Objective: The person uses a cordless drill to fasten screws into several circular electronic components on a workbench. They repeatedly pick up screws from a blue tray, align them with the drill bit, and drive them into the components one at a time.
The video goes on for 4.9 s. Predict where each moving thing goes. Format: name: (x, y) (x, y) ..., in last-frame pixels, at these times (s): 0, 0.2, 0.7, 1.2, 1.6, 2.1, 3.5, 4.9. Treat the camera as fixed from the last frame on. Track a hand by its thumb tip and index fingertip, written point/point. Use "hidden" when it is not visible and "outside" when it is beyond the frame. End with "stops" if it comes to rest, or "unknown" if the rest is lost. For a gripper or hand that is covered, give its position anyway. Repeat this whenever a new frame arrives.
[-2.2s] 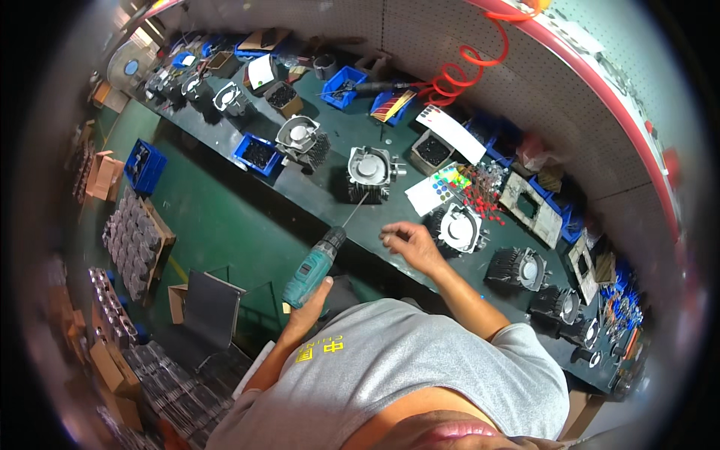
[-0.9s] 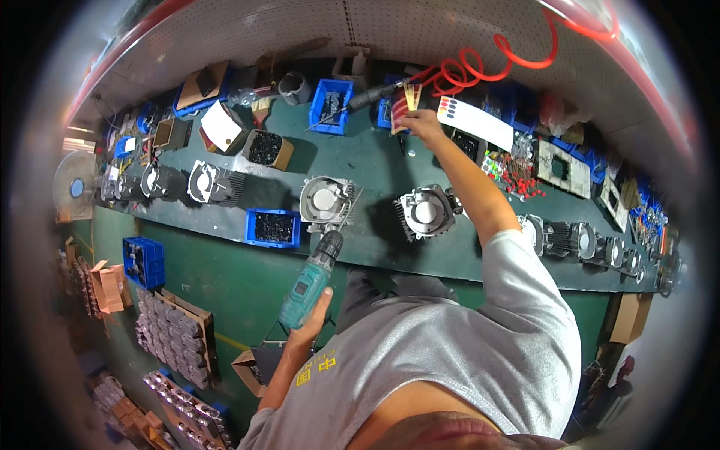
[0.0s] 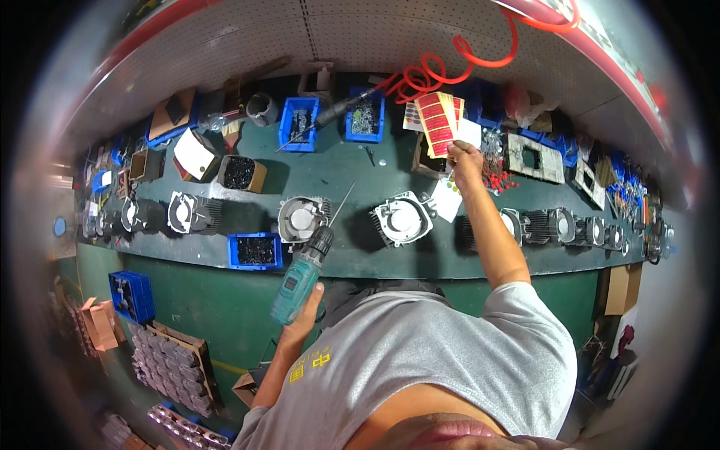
teal cordless drill: (299, 282) (300, 276) (304, 293) (293, 297) (249, 295) (211, 297) (228, 236) (310, 193)
left hand: (320, 284)/(315, 279) (320, 279)/(317, 276) (324, 292)/(319, 296) (311, 293)/(308, 301) (270, 297)/(263, 286) (226, 311)/(223, 297) (234, 257)/(238, 242) (278, 217)/(299, 195)
right hand: (450, 144)/(453, 141) (457, 138)/(464, 131) (369, 124)/(367, 124) (368, 121)/(366, 117) (347, 135)/(345, 132) (292, 235)/(292, 233) (327, 220)/(317, 206) (306, 235)/(337, 212)

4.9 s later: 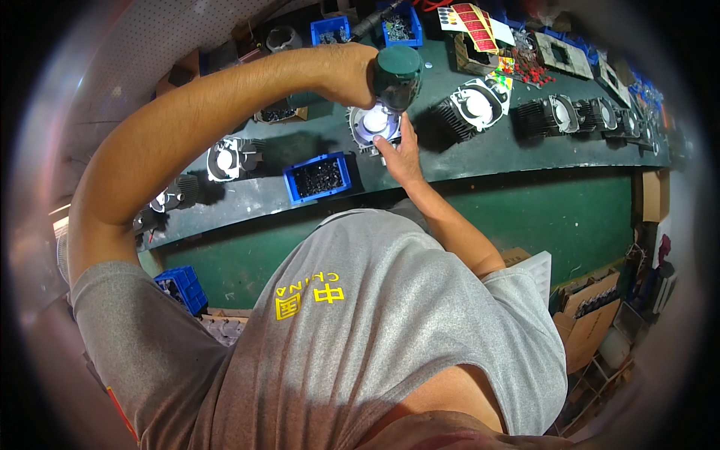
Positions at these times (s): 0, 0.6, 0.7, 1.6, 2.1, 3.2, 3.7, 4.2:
teal cordless drill: (397, 77) (391, 85) (398, 84) (396, 81) (394, 79) (221, 191) (258, 227) (259, 223)
left hand: (366, 107)/(381, 84) (364, 109)/(377, 90) (363, 111)/(375, 91) (362, 105)/(378, 86) (363, 110)/(378, 87) (250, 203)/(250, 194) (275, 235)/(271, 227) (276, 231)/(272, 223)
right hand: (378, 141)/(403, 112) (378, 140)/(403, 113) (379, 140)/(403, 112) (379, 137)/(405, 111) (378, 137)/(403, 109) (351, 103)/(347, 91) (319, 108)/(324, 96) (306, 140)/(306, 135)

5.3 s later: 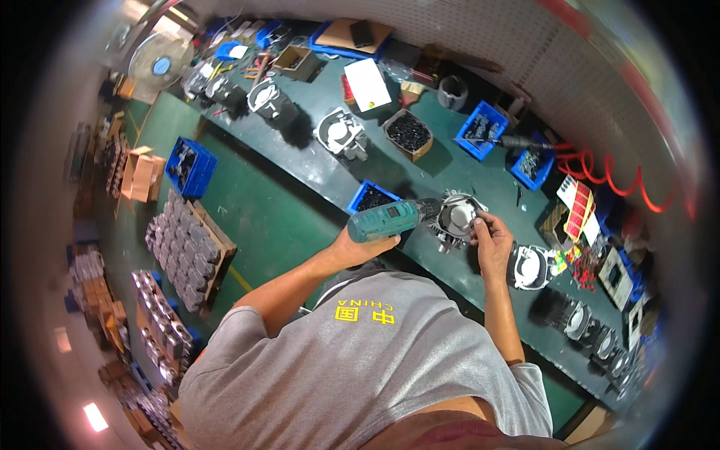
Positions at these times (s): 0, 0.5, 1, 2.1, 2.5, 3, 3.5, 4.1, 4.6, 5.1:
teal cordless drill: (388, 220) (276, 212) (217, 216) (196, 161) (194, 156) (197, 153) (204, 135) (219, 138) (253, 154) (273, 155)
black screw: hidden hidden hidden hidden hidden hidden (276, 79) (283, 154) (335, 207) (386, 180)
left hand: (398, 240)/(400, 222) (285, 225)/(285, 218) (227, 221)/(223, 222) (204, 161)/(204, 159) (202, 157)/(202, 154) (205, 155)/(205, 152) (210, 143)/(213, 137) (216, 157)/(224, 150) (248, 173)/(260, 171) (274, 169)/(288, 175)
right hand: (477, 220)/(476, 213) (347, 179)/(347, 173) (280, 108)/(283, 106) (309, 91)/(309, 89) (305, 65)/(305, 63) (305, 61)/(307, 56) (274, 80)/(278, 78) (280, 154)/(285, 153) (336, 207)/(336, 206) (383, 179)/(380, 176)

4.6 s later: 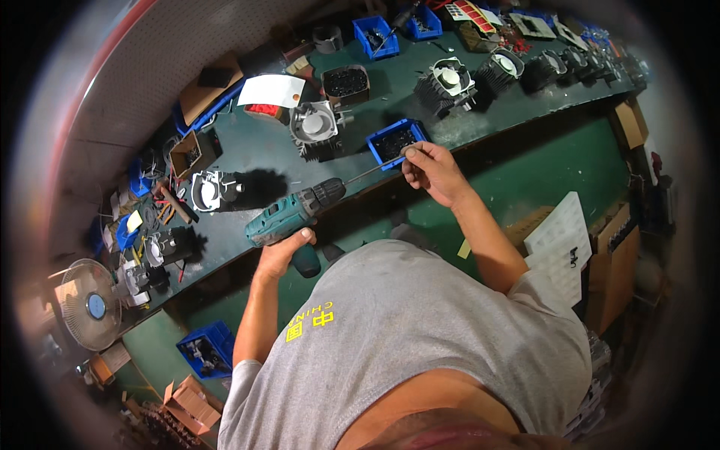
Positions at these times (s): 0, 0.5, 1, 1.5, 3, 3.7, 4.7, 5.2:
teal cordless drill: (288, 217) (309, 190) (298, 189) (290, 196) (302, 175) (299, 177) (307, 180) (312, 183)
black screw: (407, 154) (415, 94) (390, 87) (385, 95) (430, 111) (433, 123) (436, 128) (436, 128)
left hand: (309, 232)/(310, 222) (330, 194)/(336, 191) (312, 196)/(323, 192) (307, 202)/(316, 198) (324, 185)/(326, 180) (322, 188)/(320, 182) (330, 189)/(329, 186) (333, 191)/(334, 191)
right hand: (410, 151)/(405, 154) (415, 94)/(407, 98) (391, 149)/(392, 143) (385, 155)/(386, 150) (437, 112)/(433, 103) (439, 121)/(435, 115) stops

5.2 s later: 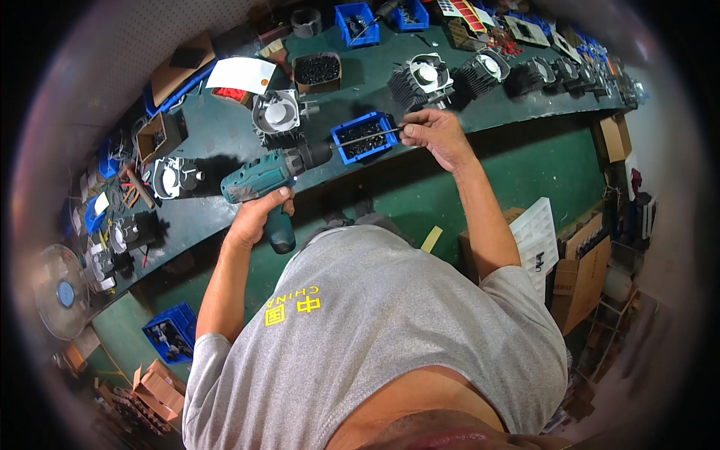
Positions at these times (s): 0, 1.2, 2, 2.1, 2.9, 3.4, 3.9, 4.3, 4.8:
teal cordless drill: (267, 180) (258, 183) (251, 192) (250, 190) (260, 183) (258, 183) (258, 183) (260, 183) (265, 177)
black screw: (403, 128) (376, 108) (361, 109) (363, 109) (389, 119) (393, 126) (394, 128) (393, 129) (394, 121)
left hand: (287, 190)/(288, 188) (276, 192)/(284, 191) (269, 200)/(276, 199) (269, 198)/(277, 197) (279, 195)/(284, 191) (278, 196)/(279, 193) (279, 196)/(280, 193) (280, 195)/(282, 191) (283, 190)/(287, 185)
right hand: (408, 127)/(404, 119) (371, 125)/(362, 107) (356, 133)/(359, 130) (366, 123)/(367, 120) (391, 122)/(389, 114) (396, 129)/(394, 123) (397, 130)/(395, 125) (395, 129)/(392, 126) (399, 119)/(394, 112)

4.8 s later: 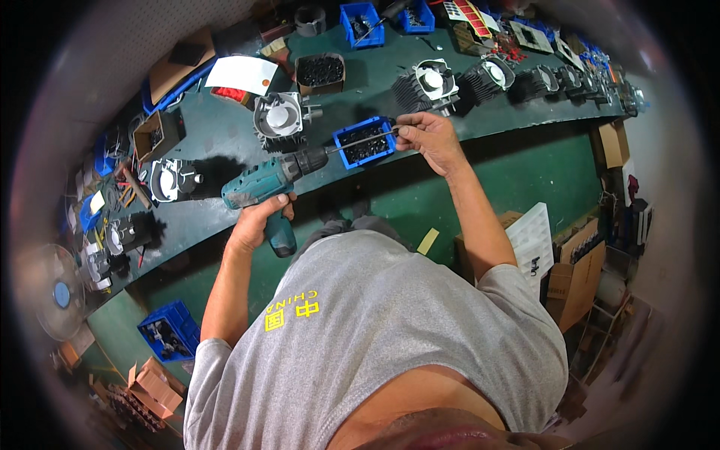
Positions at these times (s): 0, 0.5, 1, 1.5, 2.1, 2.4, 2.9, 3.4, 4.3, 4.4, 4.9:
teal cordless drill: (267, 184) (269, 183) (272, 186) (270, 185) (268, 186) (266, 185) (271, 178) (279, 172) (281, 179) stops
black screw: (398, 129) (398, 114) (402, 110) (405, 110) (404, 114) (403, 114) (405, 110) (413, 103) (420, 104) stops
left hand: (285, 198)/(289, 193) (288, 197)/(291, 192) (296, 201)/(296, 189) (295, 201)/(297, 193) (289, 195)/(295, 192) (287, 195)/(293, 193) (294, 192)/(298, 188) (300, 188)/(304, 182) (306, 196)/(308, 189) stops
right hand: (404, 128)/(399, 120) (414, 113)/(405, 108) (417, 109)/(408, 105) (418, 109)/(409, 104) (416, 114)/(407, 110) (415, 115)/(406, 111) (406, 114)/(396, 109) (420, 101)/(411, 93) (431, 101)/(418, 95) (431, 101)/(419, 95) (436, 102)/(425, 95)

